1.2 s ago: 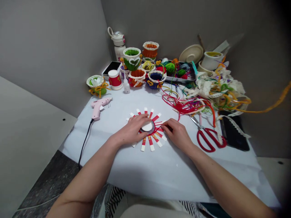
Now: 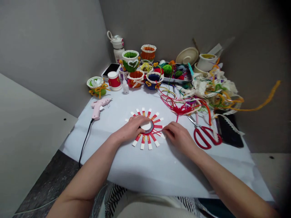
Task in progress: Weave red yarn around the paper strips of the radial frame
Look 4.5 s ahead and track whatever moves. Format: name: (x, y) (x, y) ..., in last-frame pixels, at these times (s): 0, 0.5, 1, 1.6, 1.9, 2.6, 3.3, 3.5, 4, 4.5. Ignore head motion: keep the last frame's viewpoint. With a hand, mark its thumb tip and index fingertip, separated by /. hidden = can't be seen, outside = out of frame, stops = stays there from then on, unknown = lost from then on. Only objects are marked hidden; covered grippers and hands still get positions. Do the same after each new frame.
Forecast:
red yarn: (180, 109) (178, 108) (180, 111) (180, 110) (180, 109) (183, 115) (180, 113) (180, 112) (181, 113) (183, 116)
left hand: (143, 129)/(152, 121) (149, 131)/(150, 120) (141, 128)/(149, 121) (141, 129)/(149, 121) (149, 132)/(148, 119) (143, 130)/(149, 121) (143, 130)/(149, 122) (146, 131)/(151, 121) (144, 128)/(150, 120) (143, 128)/(149, 120)
right hand: (165, 129)/(164, 132) (163, 126)/(161, 128) (167, 150)/(161, 148) (162, 124)/(161, 126) (162, 124)/(160, 126) (169, 152)/(161, 146) (163, 126)/(163, 129) (162, 126)/(162, 128) (168, 132)/(163, 131) (170, 146)/(164, 145)

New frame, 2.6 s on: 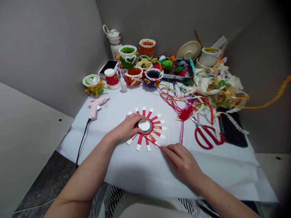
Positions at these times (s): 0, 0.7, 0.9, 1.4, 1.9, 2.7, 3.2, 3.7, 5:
left hand: (142, 130)/(148, 121) (142, 130)/(148, 121) (145, 131)/(150, 121) (142, 128)/(149, 119) (142, 128)/(148, 120) (148, 132)/(148, 118) (140, 128)/(147, 116) stops
right hand: (169, 153)/(161, 147) (163, 126)/(162, 128) (162, 125)/(161, 128) (168, 132)/(163, 131) (170, 147)/(163, 145) (161, 124)/(160, 126) (168, 138)/(162, 137) (167, 146)/(161, 144) (166, 153)/(159, 152)

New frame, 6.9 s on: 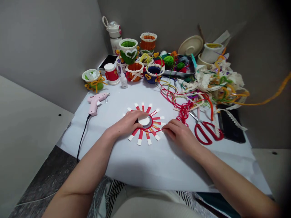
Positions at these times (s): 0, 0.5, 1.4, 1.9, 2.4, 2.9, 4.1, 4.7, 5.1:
left hand: (142, 124)/(149, 116) (149, 128)/(150, 113) (143, 124)/(151, 115) (147, 128)/(152, 114) (142, 123)/(152, 117) (141, 123)/(151, 117) (143, 125)/(151, 118) (144, 125)/(151, 118) (147, 128)/(152, 118)
right hand: (164, 128)/(162, 130) (162, 120)/(161, 123) (169, 136)/(164, 136) (161, 121)/(161, 123) (169, 131)/(163, 131) (169, 140)/(163, 140) (169, 140)/(164, 138) (167, 131)/(164, 132) (161, 121)/(161, 123)

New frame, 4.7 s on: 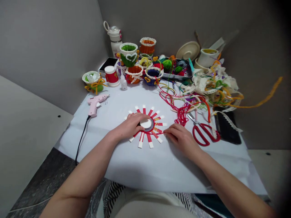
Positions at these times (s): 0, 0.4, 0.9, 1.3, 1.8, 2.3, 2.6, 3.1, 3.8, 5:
left hand: (143, 127)/(151, 119) (146, 129)/(151, 120) (142, 126)/(149, 119) (142, 127)/(150, 120) (142, 128)/(151, 121) (143, 127)/(150, 118) (142, 127)/(150, 119) (142, 127)/(150, 119) (142, 125)/(150, 117) (148, 130)/(151, 118)
right hand: (166, 132)/(163, 133) (160, 122)/(160, 125) (167, 133)/(162, 133) (169, 146)/(162, 145) (161, 122)/(160, 124) (167, 130)/(162, 130) (168, 147)/(162, 145) (164, 125)/(162, 127) (166, 128)/(162, 128) (161, 122)/(161, 125)

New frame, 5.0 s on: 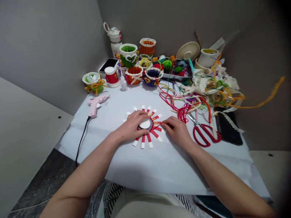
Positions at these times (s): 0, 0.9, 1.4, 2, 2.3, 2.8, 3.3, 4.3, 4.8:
left hand: (148, 131)/(151, 119) (141, 127)/(151, 120) (147, 130)/(152, 120) (141, 127)/(150, 119) (141, 126)/(150, 119) (142, 127)/(150, 120) (143, 127)/(150, 120) (141, 128)/(150, 121) (148, 131)/(151, 121)
right hand: (162, 123)/(161, 126) (171, 137)/(165, 137) (162, 123)/(162, 125) (169, 143)/(162, 142) (170, 143)/(164, 141) (169, 134)/(163, 133) (168, 148)/(163, 146) (167, 135)/(163, 136) (160, 122)/(160, 125)

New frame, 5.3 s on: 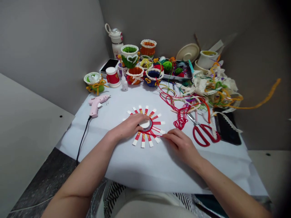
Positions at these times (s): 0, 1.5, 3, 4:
right hand: (168, 138)/(162, 137) (165, 130)/(159, 129) (163, 124)/(160, 126) (169, 136)/(163, 137)

